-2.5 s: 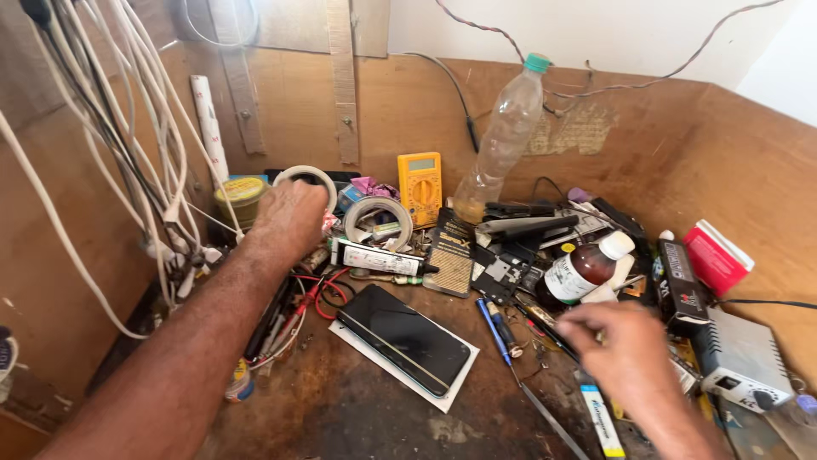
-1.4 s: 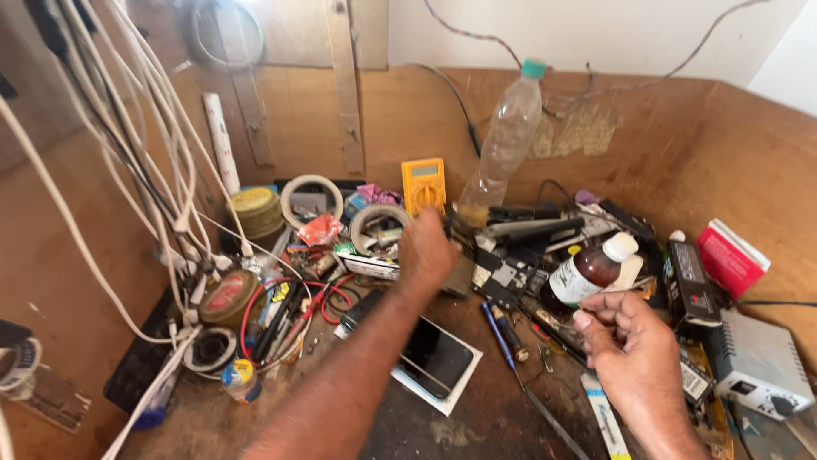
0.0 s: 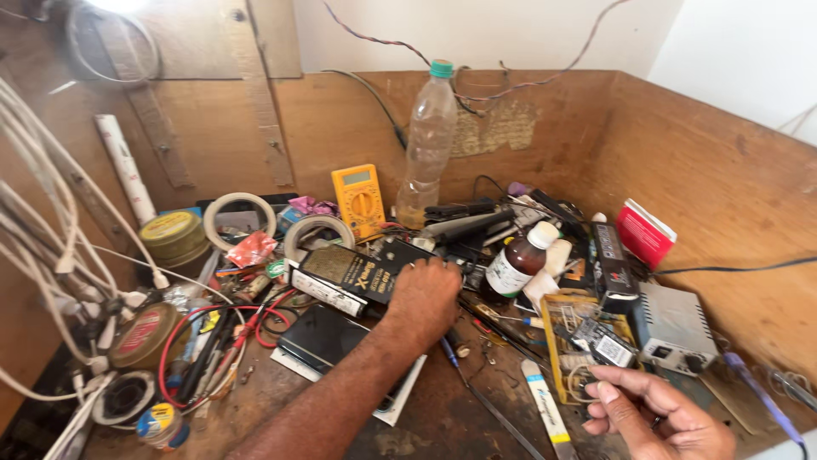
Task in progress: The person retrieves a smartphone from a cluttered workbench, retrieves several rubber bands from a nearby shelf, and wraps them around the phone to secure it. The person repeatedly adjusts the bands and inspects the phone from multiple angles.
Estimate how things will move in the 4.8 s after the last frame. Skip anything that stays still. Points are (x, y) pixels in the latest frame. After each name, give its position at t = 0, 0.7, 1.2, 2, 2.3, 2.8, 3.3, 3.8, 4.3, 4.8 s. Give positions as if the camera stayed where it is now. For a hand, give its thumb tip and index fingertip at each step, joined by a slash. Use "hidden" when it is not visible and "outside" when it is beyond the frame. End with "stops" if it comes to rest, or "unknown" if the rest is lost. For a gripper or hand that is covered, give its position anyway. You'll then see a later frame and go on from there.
single tan rubber band: (582, 383) (583, 407) (599, 425) outside outside outside outside (637, 364) (460, 308) (396, 326)
left hand: (445, 302)/(445, 279) (423, 267)/(422, 263) (437, 292)/(427, 293) outside outside (577, 298)/(577, 264) (592, 307)/(607, 261) (596, 280)/(571, 240) (450, 291)/(434, 266) (370, 305)/(368, 285)
right hand: (609, 388)/(603, 370) (607, 411)/(602, 397) (625, 433)/(618, 410) outside outside unknown

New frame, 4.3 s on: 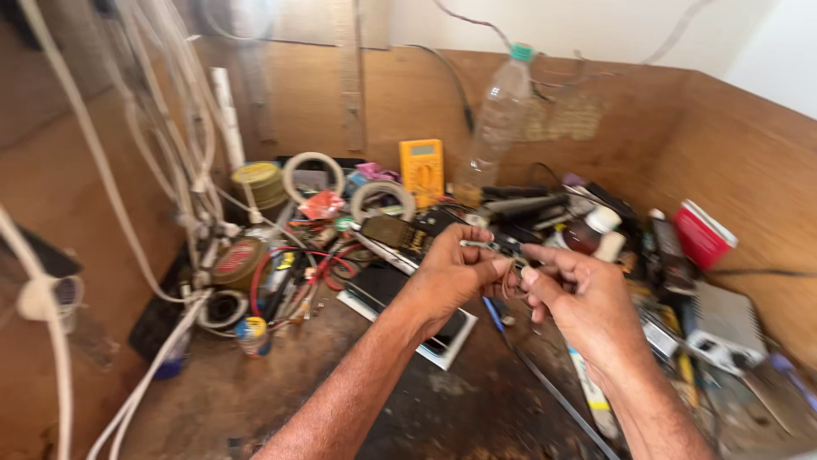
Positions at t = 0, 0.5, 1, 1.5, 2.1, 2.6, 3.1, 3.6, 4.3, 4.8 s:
turquoise smartphone: (398, 307) (398, 307) (398, 307) (398, 307) (398, 307) (398, 307) (398, 295) (408, 286) (409, 327) (418, 346)
single tan rubber band: (513, 279) (451, 288) (453, 288) (455, 268) (464, 287) (463, 286) (463, 285) (463, 284) (450, 272) (454, 270)
left hand: (506, 262)/(492, 239) (432, 263)/(428, 248) (455, 288)/(439, 272) (420, 264)/(425, 264) (433, 288)/(439, 288) (392, 272)/(395, 263) (314, 274)/(316, 266) (343, 258)/(360, 264) (380, 249)/(433, 256) (403, 257)/(463, 290)
right hand: (524, 276)/(521, 252) (453, 275)/(449, 280) (452, 289)/(451, 295) (483, 260)/(467, 262) (493, 251)/(490, 274) (459, 267)/(443, 271) (412, 333)/(441, 286) (418, 314)/(459, 280) (465, 257)/(445, 262) (467, 267)/(469, 286)

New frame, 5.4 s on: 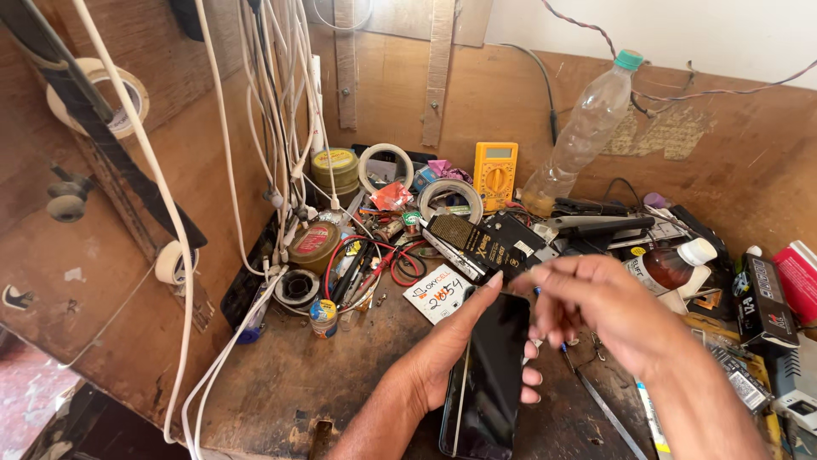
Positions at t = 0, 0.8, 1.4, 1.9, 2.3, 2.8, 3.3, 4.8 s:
turquoise smartphone: (486, 376) (454, 328) (463, 330) (469, 328) (491, 317) (446, 321) stops
single tan rubber band: (529, 291) (486, 326) (477, 319) (480, 313) (500, 298) (454, 308) (452, 306) hidden
left hand: (492, 275)/(534, 333) (396, 237)/(458, 261) (397, 240)/(457, 260) (399, 243)/(455, 260) (431, 234)/(480, 255) (403, 250)/(445, 241) (402, 257)/(449, 249) (418, 257)/(463, 259)
right hand: (538, 276)/(519, 290) (589, 362)/(581, 359) (592, 367)/(568, 359) (600, 360)/(551, 330) (549, 357)/(526, 349) (457, 394)/(459, 355) (448, 386)/(448, 345) (428, 295)/(438, 260)

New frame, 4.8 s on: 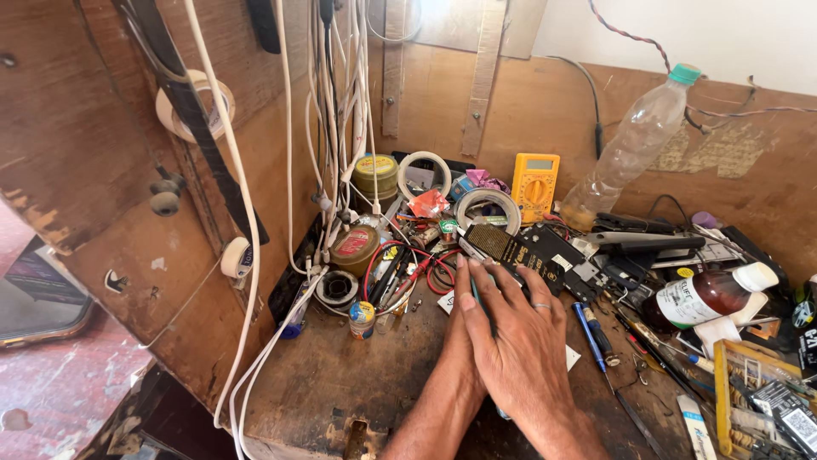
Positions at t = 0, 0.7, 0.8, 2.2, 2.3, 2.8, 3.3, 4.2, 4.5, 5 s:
turquoise smartphone: (485, 330) (481, 333) (481, 334) (487, 332) (487, 328) (482, 296) (499, 289) (502, 308) (504, 311) (506, 315)
single tan rubber band: hidden hidden hidden (496, 329) (497, 326) (500, 289) (517, 283) (520, 302) (522, 306) (523, 310)
left hand: (455, 266)/(500, 270) (451, 263)/(503, 267) (450, 263)/(502, 268) (438, 254)/(478, 268) (434, 252)/(477, 263) (407, 237)/(475, 230) (432, 230)/(490, 229) (507, 266)/(509, 256) (511, 271)/(511, 259) (513, 274)/(510, 263)
right hand: (468, 304)/(478, 270) (470, 294)/(474, 262) (470, 295)/(472, 262) (515, 455)/(507, 414) (535, 455)/(533, 429) (570, 359)/(565, 373) (500, 352)/(539, 324) (549, 340)/(547, 341) (546, 321)/(542, 336) (535, 294)/(537, 320)

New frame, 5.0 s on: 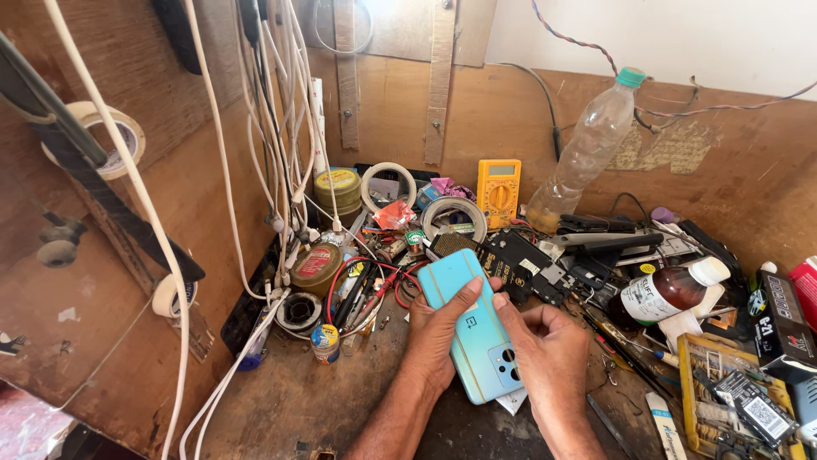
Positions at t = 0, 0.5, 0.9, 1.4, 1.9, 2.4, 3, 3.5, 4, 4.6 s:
turquoise smartphone: (475, 326) (480, 332) (485, 336) (489, 340) (489, 341) (480, 329) (473, 315) (487, 307) (504, 334) (479, 342)
single tan rubber band: (492, 319) (498, 325) (503, 331) (513, 358) (504, 339) (496, 321) (486, 304) (502, 297) (513, 321) hidden
left hand: (479, 284)/(476, 272) (483, 289)/(478, 278) (492, 295)/(486, 286) (496, 299)/(488, 286) (493, 299)/(489, 287) (444, 266)/(477, 269) (410, 261)/(457, 257) (437, 240)/(477, 245) (452, 282)/(430, 243) (537, 354)/(528, 317)
right hand: (502, 302)/(506, 328) (490, 270)/(508, 293) (498, 256)/(497, 263) (462, 268)/(489, 267) (456, 272)/(491, 266) (541, 273)/(545, 278) (485, 383)/(535, 320) (481, 367)/(526, 301) (510, 385)/(547, 321) (576, 358)/(566, 333)

